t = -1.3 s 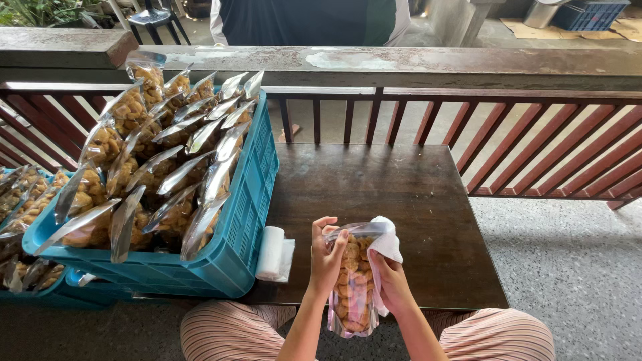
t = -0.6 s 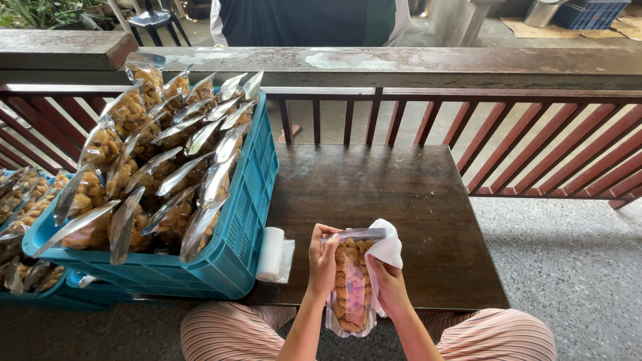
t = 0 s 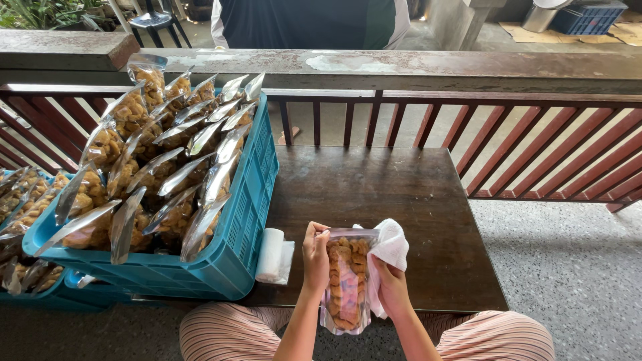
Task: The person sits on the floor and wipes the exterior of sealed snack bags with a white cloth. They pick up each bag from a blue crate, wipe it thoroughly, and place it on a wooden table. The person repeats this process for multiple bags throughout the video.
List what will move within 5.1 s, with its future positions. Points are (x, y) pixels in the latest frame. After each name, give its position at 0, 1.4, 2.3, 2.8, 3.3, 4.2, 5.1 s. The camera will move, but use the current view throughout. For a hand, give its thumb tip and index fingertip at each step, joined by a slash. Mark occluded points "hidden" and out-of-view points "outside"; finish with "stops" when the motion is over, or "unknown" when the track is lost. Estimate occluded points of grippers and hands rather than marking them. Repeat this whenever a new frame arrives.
white cloth: (388, 255) (380, 274) (385, 268) (380, 270) (405, 237) (373, 237) (386, 264)
clear and silver snack bag: (347, 281) (347, 282) (343, 273) (339, 268) (360, 272) (359, 278) (342, 272)
left hand: (324, 232)/(327, 237) (344, 232)/(356, 228) (348, 220)/(349, 222) (342, 214)/(342, 218) (352, 222)/(353, 223) (355, 228)/(358, 226) (337, 218)/(336, 221)
right hand: (378, 260)/(376, 247) (372, 244)/(365, 231) (384, 256)/(378, 241) (384, 255)/(382, 241) (384, 241)/(389, 229) (371, 250)/(373, 227) (383, 255)/(383, 233)

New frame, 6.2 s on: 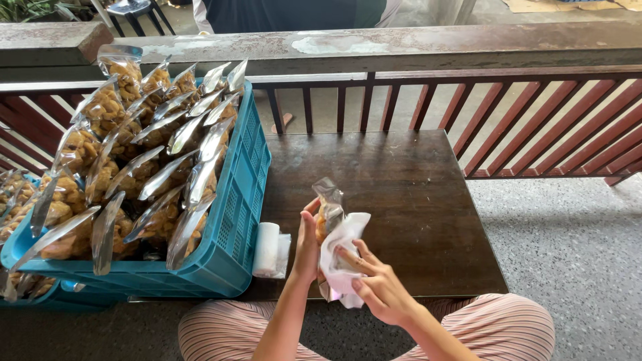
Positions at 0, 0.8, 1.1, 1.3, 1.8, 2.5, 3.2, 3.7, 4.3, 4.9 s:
white cloth: (341, 256) (348, 212) (362, 225) (364, 219) (363, 254) (362, 260) (344, 267) (345, 263) (355, 251) (422, 231)
clear and silver snack bag: (327, 226) (354, 270) (363, 262) (347, 243) (334, 230) (325, 213) (346, 212) (333, 190) (322, 177) (293, 155)
left hand: (302, 212)/(322, 198) (330, 238)/(350, 215) (362, 257)/(357, 218) (335, 244)/(349, 213) (300, 236)/(335, 219) (302, 220)/(322, 206) (307, 209)/(357, 202) (318, 192)/(321, 179) (328, 175)/(312, 155) (305, 165)/(266, 146)
right hand: (359, 282)/(342, 276) (347, 238)/(334, 217) (376, 227)/(371, 201) (362, 263)/(363, 226) (358, 279)/(352, 268) (351, 268)/(372, 227) (348, 263)/(339, 237) (344, 240)/(359, 210) (366, 210)/(363, 200) (418, 211)/(421, 200)

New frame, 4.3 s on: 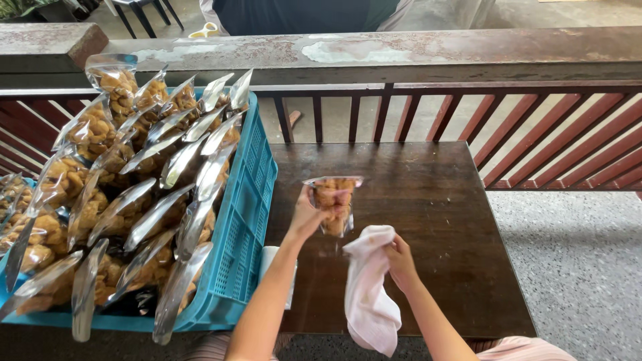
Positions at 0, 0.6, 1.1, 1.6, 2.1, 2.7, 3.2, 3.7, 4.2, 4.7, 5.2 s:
white cloth: (369, 289) (450, 280) (399, 250) (373, 266) (400, 285) (521, 339) (490, 332) (447, 316) (468, 318) (495, 326) (472, 318)
clear and silver snack bag: (334, 204) (302, 171) stops
clear and silver snack bag: (35, 242) (35, 242) (35, 242) (27, 235) (66, 309) (422, 291) (435, 285) (432, 291) (434, 301) (452, 305) (467, 291)
left hand: (342, 208)/(323, 182) (315, 185)/(272, 163) (174, 260)/(174, 240) (11, 267)/outside outside (445, 249)/(441, 248) (470, 266)/(465, 260) (467, 278)/(469, 271) (477, 272)/(485, 270) (491, 271)/(504, 266) (506, 263)/(521, 262)
right hand: (382, 242)/(379, 230) (445, 256)/(448, 240) (382, 232)/(388, 216) (347, 253)/(353, 235) (356, 282)/(366, 240) (470, 308)/(476, 281) (488, 303)/(497, 293) (465, 297)/(478, 287) (476, 285)/(480, 281) (503, 296)/(497, 272) (520, 306)/(516, 280)

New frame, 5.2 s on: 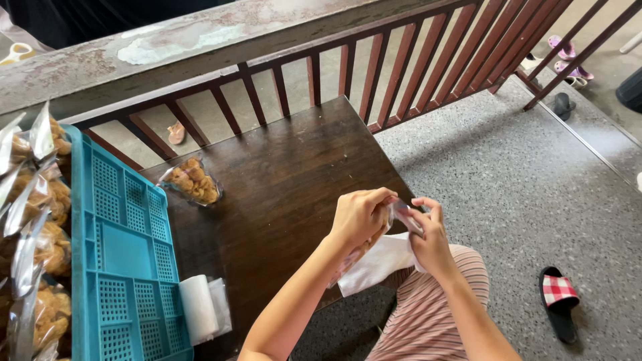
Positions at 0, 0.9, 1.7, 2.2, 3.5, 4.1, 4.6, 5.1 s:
white cloth: (381, 261) (430, 216) (400, 243) (404, 247) (415, 220) (393, 222) (374, 251) (374, 253)
clear and silver snack bag: (369, 239) (363, 228) (366, 244) (369, 249) (394, 213) (380, 186) (350, 184) (347, 178)
left hand: (384, 203)/(394, 197) (375, 185)/(376, 179) (377, 188)/(385, 183) (382, 188)/(384, 185) (390, 221)/(398, 179) (373, 223)/(379, 176) (331, 209)/(344, 187) (329, 202)/(343, 179)
right hand: (413, 233)/(404, 212) (451, 187)/(446, 173) (418, 213)/(424, 210) (413, 219)/(421, 213) (391, 189)/(419, 148) (394, 204)/(404, 172) (371, 243)/(389, 210) (366, 238)/(393, 203)

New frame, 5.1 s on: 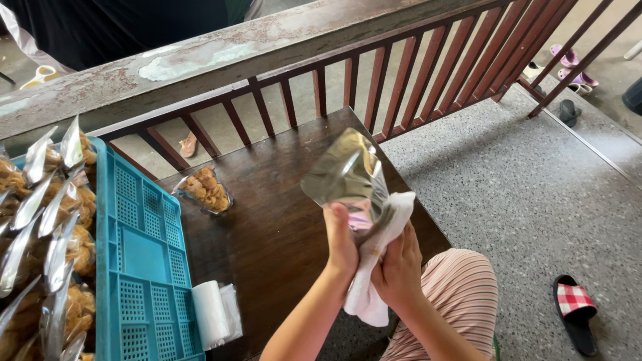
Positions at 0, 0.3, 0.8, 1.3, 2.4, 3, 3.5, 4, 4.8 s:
white cloth: (377, 259) (390, 256) (374, 264) (379, 258) (320, 257) (369, 263) (337, 267) (268, 281) (298, 271)
clear and silver snack bag: (350, 186) (342, 190) (349, 197) (369, 205) (289, 187) (218, 208) (208, 216) stops
clear and silver snack bag: (68, 319) (68, 319) (68, 319) (68, 319) (68, 319) (68, 319) (68, 319) (68, 319) outside
left hand: (333, 209)/(346, 187) (304, 202)/(341, 186) (301, 196)/(335, 179) (343, 236)/(358, 173) (262, 190)/(265, 167) (202, 198)/(200, 192) (221, 218)/(198, 209) outside (45, 346)/(4, 343)
right hand: (369, 244)/(395, 210) (399, 231)/(399, 217) (381, 269)/(372, 256) (358, 234)/(389, 198) (329, 239)/(335, 220) (393, 217)/(400, 205) (321, 239)/(316, 219) (269, 247)/(271, 241) (324, 237)/(299, 231)

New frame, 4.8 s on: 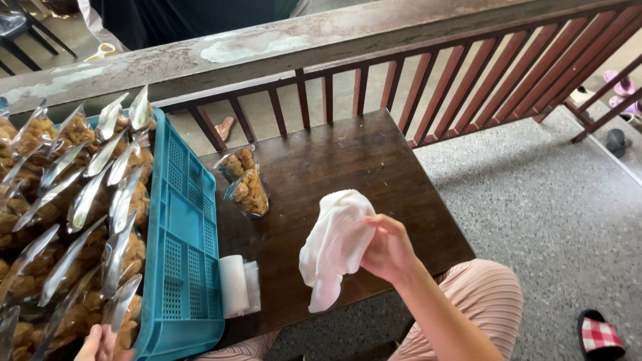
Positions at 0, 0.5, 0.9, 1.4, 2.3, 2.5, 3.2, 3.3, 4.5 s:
white cloth: (336, 244) (372, 249) (423, 263) (429, 265) (398, 232) (389, 250) (389, 251) (388, 251) (334, 265)
clear and silver snack bag: (122, 313) (237, 297) (382, 288) (390, 292) (394, 291) (369, 300) (359, 276) (354, 279) (288, 276)
left hand: (120, 272)/(90, 264) (241, 309)/(226, 300) (379, 230)/(377, 233) (388, 236)/(380, 228) (384, 225)/(389, 214) (379, 220)/(386, 210) (369, 213)/(375, 205) (366, 210)/(371, 204) (271, 227)/(277, 227)
right hand: (364, 216)/(340, 208) (384, 219)/(363, 208) (423, 247)/(408, 238) (437, 243)/(419, 239) (389, 248)/(392, 219) (387, 246)/(388, 223) (381, 231)/(374, 205) (387, 228)/(379, 203) (324, 230)/(308, 215)

